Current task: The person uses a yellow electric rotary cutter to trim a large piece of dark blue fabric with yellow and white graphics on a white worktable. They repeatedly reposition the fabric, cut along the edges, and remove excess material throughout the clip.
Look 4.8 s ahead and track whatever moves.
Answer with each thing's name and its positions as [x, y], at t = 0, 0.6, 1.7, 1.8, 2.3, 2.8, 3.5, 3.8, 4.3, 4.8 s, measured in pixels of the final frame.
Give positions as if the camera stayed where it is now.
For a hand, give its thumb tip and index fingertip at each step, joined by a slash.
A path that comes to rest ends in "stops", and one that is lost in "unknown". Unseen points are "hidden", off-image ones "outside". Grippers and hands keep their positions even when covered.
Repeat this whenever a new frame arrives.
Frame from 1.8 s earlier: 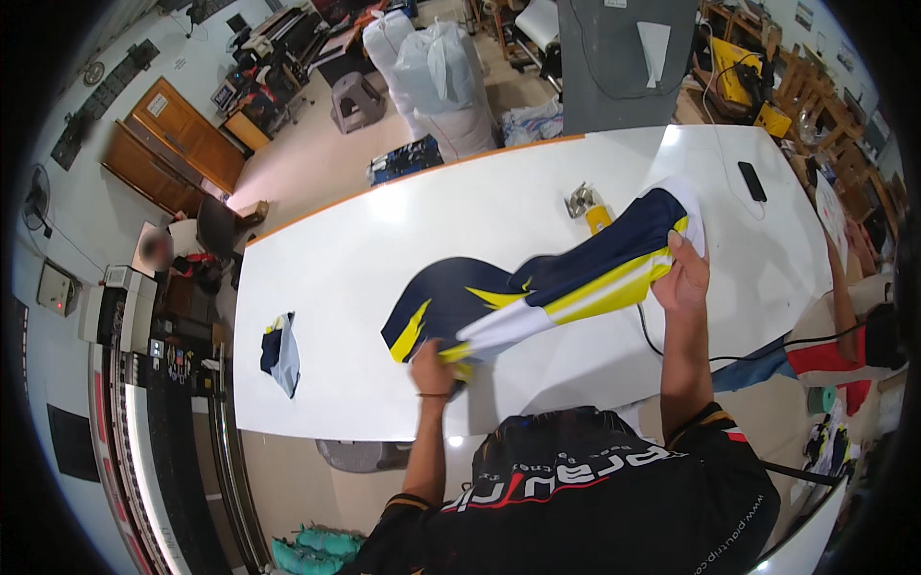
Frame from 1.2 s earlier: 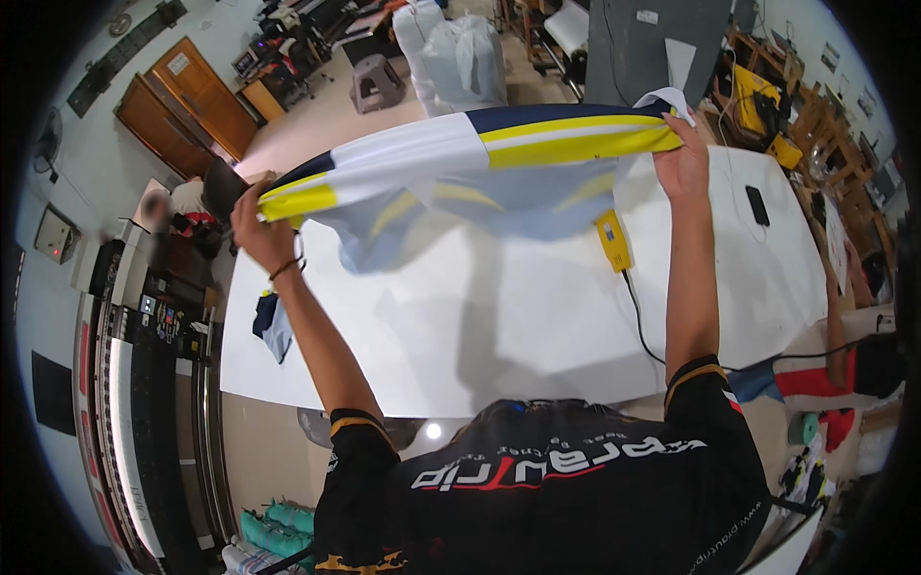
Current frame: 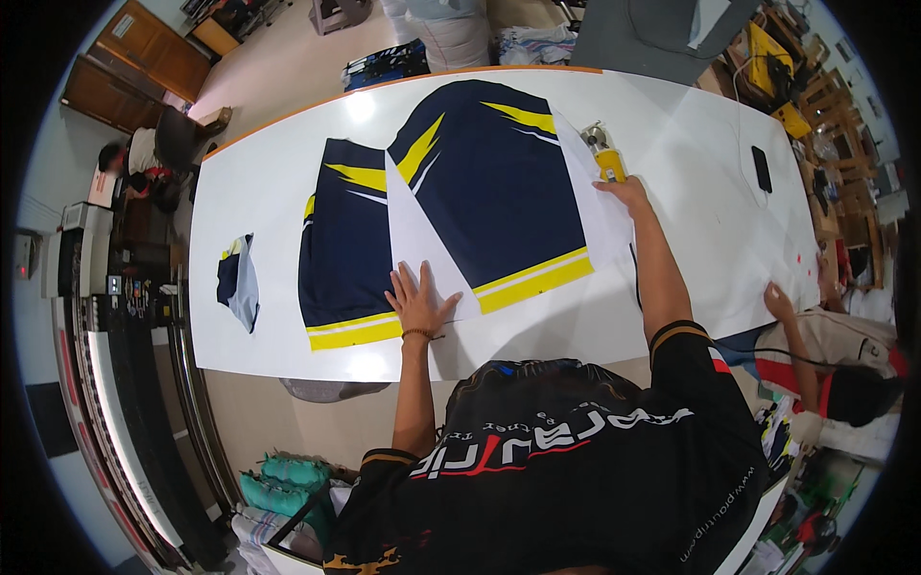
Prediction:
yellow electric rotary cutter: [606, 158] [644, 166] [598, 349] [596, 350] [588, 335] [583, 327] [568, 300] [560, 276] [549, 223] [545, 176]
left hand: [460, 297]/[422, 263] [444, 313]/[402, 270] [450, 313]/[413, 287] stops
right hand: [597, 179]/[615, 187] [638, 167]/[638, 179] [608, 372]/[626, 341] [607, 370]/[625, 341] [605, 348]/[624, 324] [604, 340]/[622, 317] [601, 314]/[620, 293] [599, 293]/[618, 273] [594, 249]/[615, 233] [589, 203]/[611, 188]

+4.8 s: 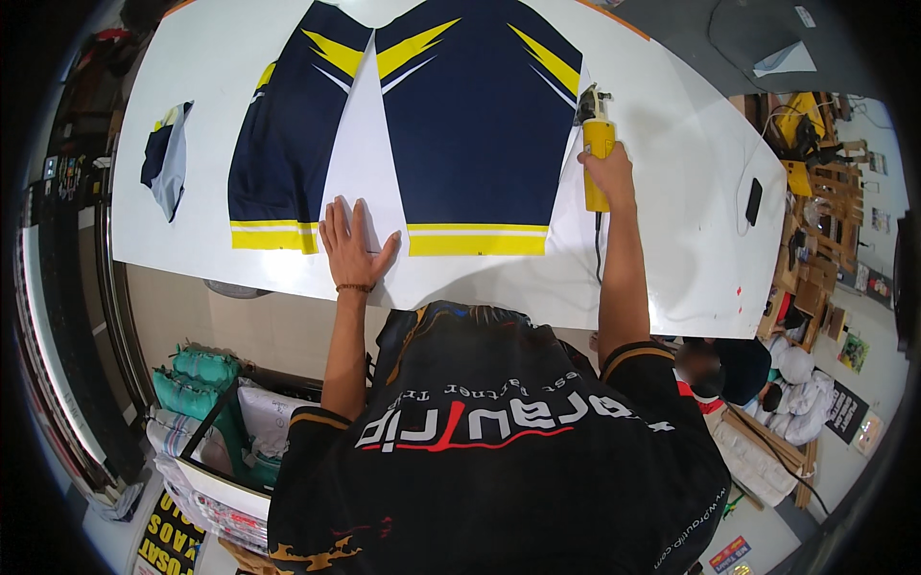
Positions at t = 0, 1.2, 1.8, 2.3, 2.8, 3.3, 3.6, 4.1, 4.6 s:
yellow electric rotary cutter: [597, 135] [610, 138] [589, 223] [588, 178] [590, 153] [594, 141] [594, 157] [594, 153] [596, 144]
left hand: [396, 236]/[359, 200] [450, 214]/[420, 166] [444, 223]/[418, 173] unknown
right hand: [581, 156]/[607, 150] [593, 151]/[601, 150] [577, 253]/[592, 238] [572, 202]/[597, 197] [574, 177]/[601, 174] [577, 165]/[605, 161] [580, 184]/[606, 177] [580, 180]/[606, 173] [582, 170]/[609, 163]

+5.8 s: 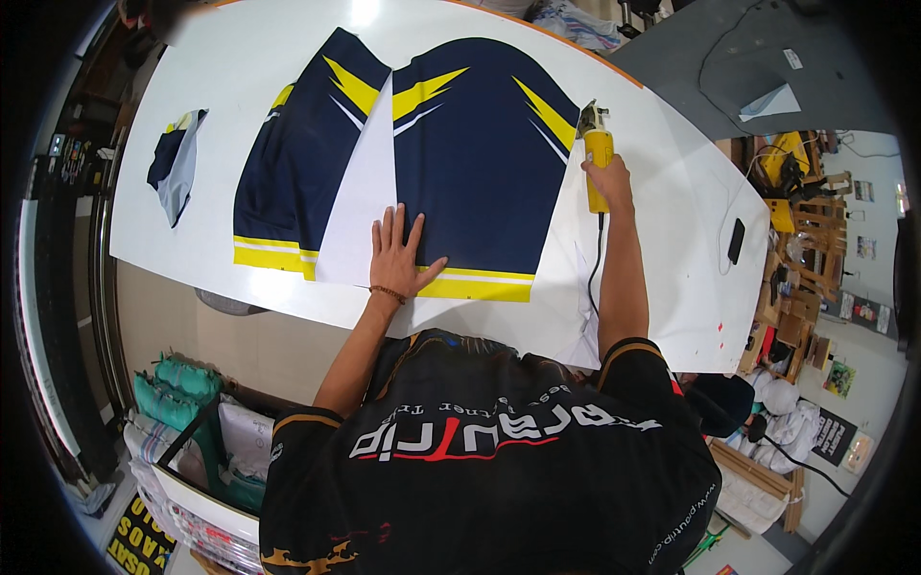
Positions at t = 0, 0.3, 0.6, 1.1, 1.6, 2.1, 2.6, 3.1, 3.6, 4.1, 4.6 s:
yellow electric rotary cutter: [599, 145] [601, 140] [597, 177] [594, 172] [596, 230] [590, 320] [593, 306] [598, 136] [649, 130] [603, 272] [609, 287]
navy and yellow sleeve panel: [479, 170] [479, 170] [479, 170] [479, 170] [479, 170] [487, 163] [543, 190] [538, 182] [595, 169] [596, 183] [596, 197]
navy and yellow sleeve panel: [301, 155] [301, 155] [301, 155] [301, 155] [301, 155] [314, 151] [355, 154] [354, 150] [420, 134] [419, 144] [417, 155]
white fabric offcut: [361, 198] [361, 198] [361, 198] [361, 198] [361, 198] [383, 199] [455, 212] [444, 208] [510, 189] [510, 203] [510, 216]
right hand: [584, 164]/[607, 163] [585, 158]/[607, 156] [583, 199]/[606, 195] [580, 195]/[604, 189] [579, 245]/[587, 241] [577, 335]/[581, 329] [576, 316]/[581, 307] [581, 152]/[586, 145] [634, 140]/[644, 139] [587, 289]/[598, 281] [596, 306]/[608, 296]

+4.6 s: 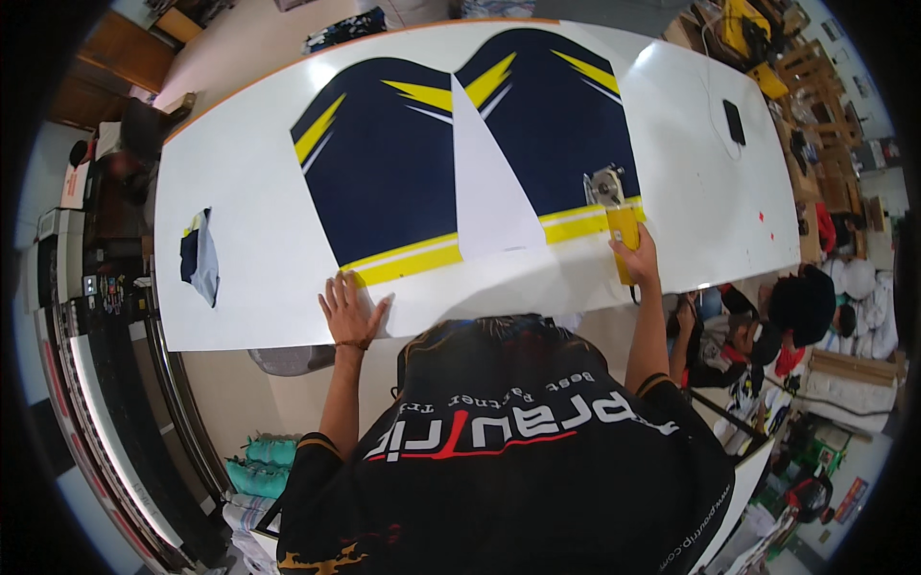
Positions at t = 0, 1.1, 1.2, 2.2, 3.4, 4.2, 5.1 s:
yellow electric rotary cutter: [619, 218] [568, 288] [568, 287] [573, 256] [553, 198] [521, 134] [488, 81]
left hand: [383, 298]/[346, 272] [373, 282]/[334, 265] stops
right hand: [613, 242]/[622, 228] [558, 319]/[583, 305] [558, 317]/[583, 303] [567, 289]/[592, 267] [555, 232]/[574, 208] [525, 164]/[546, 138] [489, 106]/[509, 87]

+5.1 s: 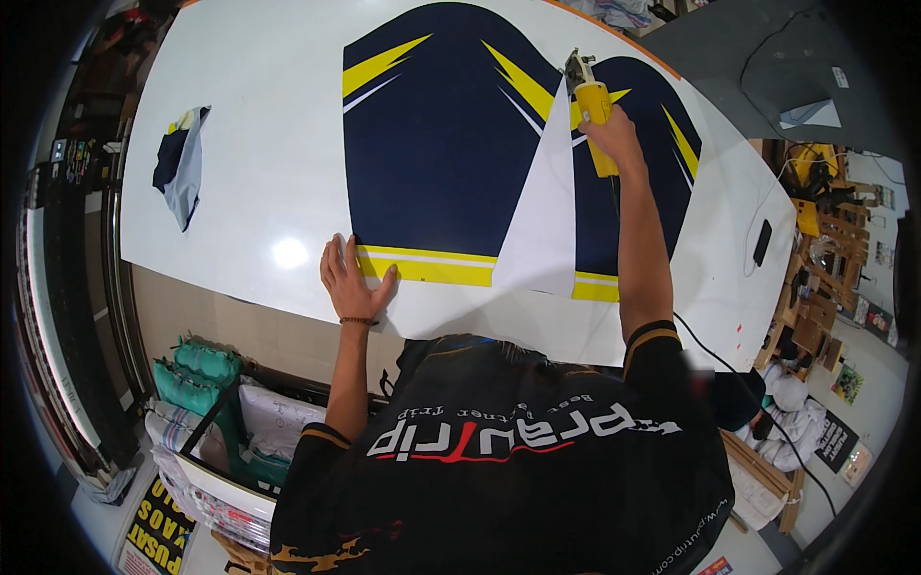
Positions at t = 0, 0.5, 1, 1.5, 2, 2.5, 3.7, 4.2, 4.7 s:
yellow electric rotary cutter: [591, 99] [638, 153] [649, 330] [622, 327] [636, 287] [633, 271] [623, 300] [564, 335] [566, 322]
navy and yellow sleeve panel: [648, 170] [648, 170] [625, 187] [616, 172] [227, 124] [167, 138] stops
navy and yellow sleeve panel: [439, 147] [439, 147] [439, 147] [439, 147] [439, 147] [437, 138] [464, 159] stops
white fabric offcut: [544, 216] [544, 216] [544, 216] [544, 216] [544, 216] [538, 226] [595, 239] [585, 238] [585, 238]
left hand: [390, 268]/[352, 237] [373, 253]/[346, 231] [585, 244]/[594, 211] [581, 184]/[574, 182] [127, 135]/[127, 135] [440, 197]/[441, 153] [439, 265]/[425, 210] unknown
right hand: [581, 127]/[606, 115] [623, 173]/[627, 165] [632, 340]/[635, 334] [611, 332]/[612, 328] [635, 282]/[628, 279] [627, 268]/[623, 268] [607, 322]/[629, 310] [554, 364]/[582, 337] [557, 350]/[585, 319]

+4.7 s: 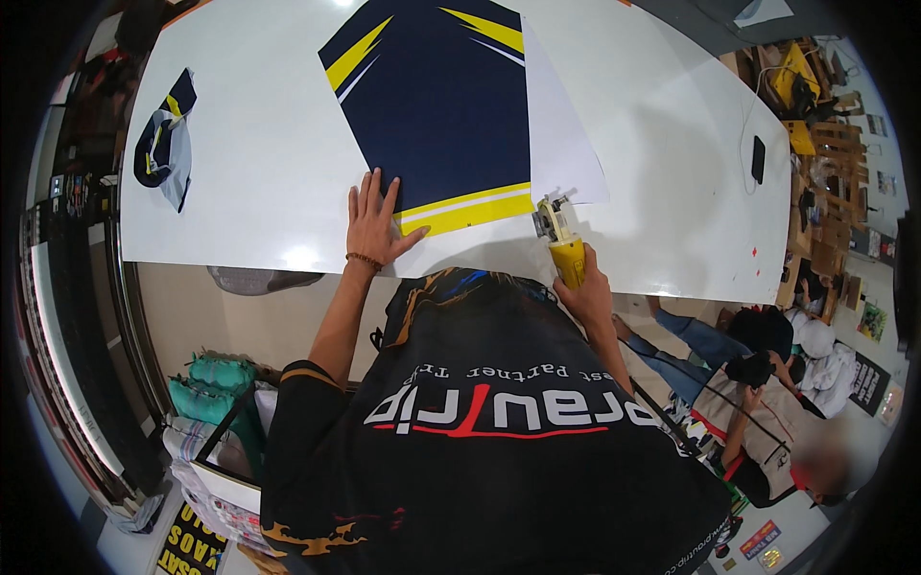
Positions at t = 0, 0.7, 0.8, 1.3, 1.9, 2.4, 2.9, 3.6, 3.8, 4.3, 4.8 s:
yellow electric rotary cutter: [564, 247] [561, 231] [560, 227] [559, 203] [559, 161] [558, 124] [556, 83] [548, 28] [557, 38] [596, 158] [621, 280]
navy and yellow sleeve panel: [442, 108] [442, 108] [442, 108] [442, 108] [442, 108] [442, 108] [442, 108] [442, 108] [442, 108] [432, 109] [393, 97]
white fabric offcut: [564, 137] [564, 137] [564, 137] [564, 137] [564, 137] [564, 137] [564, 137] [564, 137] [564, 137] [569, 180] [592, 271]
right hand: [560, 278]/[584, 242] [557, 264]/[578, 228] [556, 260]/[578, 225] [552, 236]/[576, 205] [550, 194]/[576, 165] [548, 154]/[574, 131] [543, 109]/[572, 94] [537, 48]/[563, 40] [544, 53]/[560, 48] [589, 174]/[589, 166] [614, 294]/[614, 287]

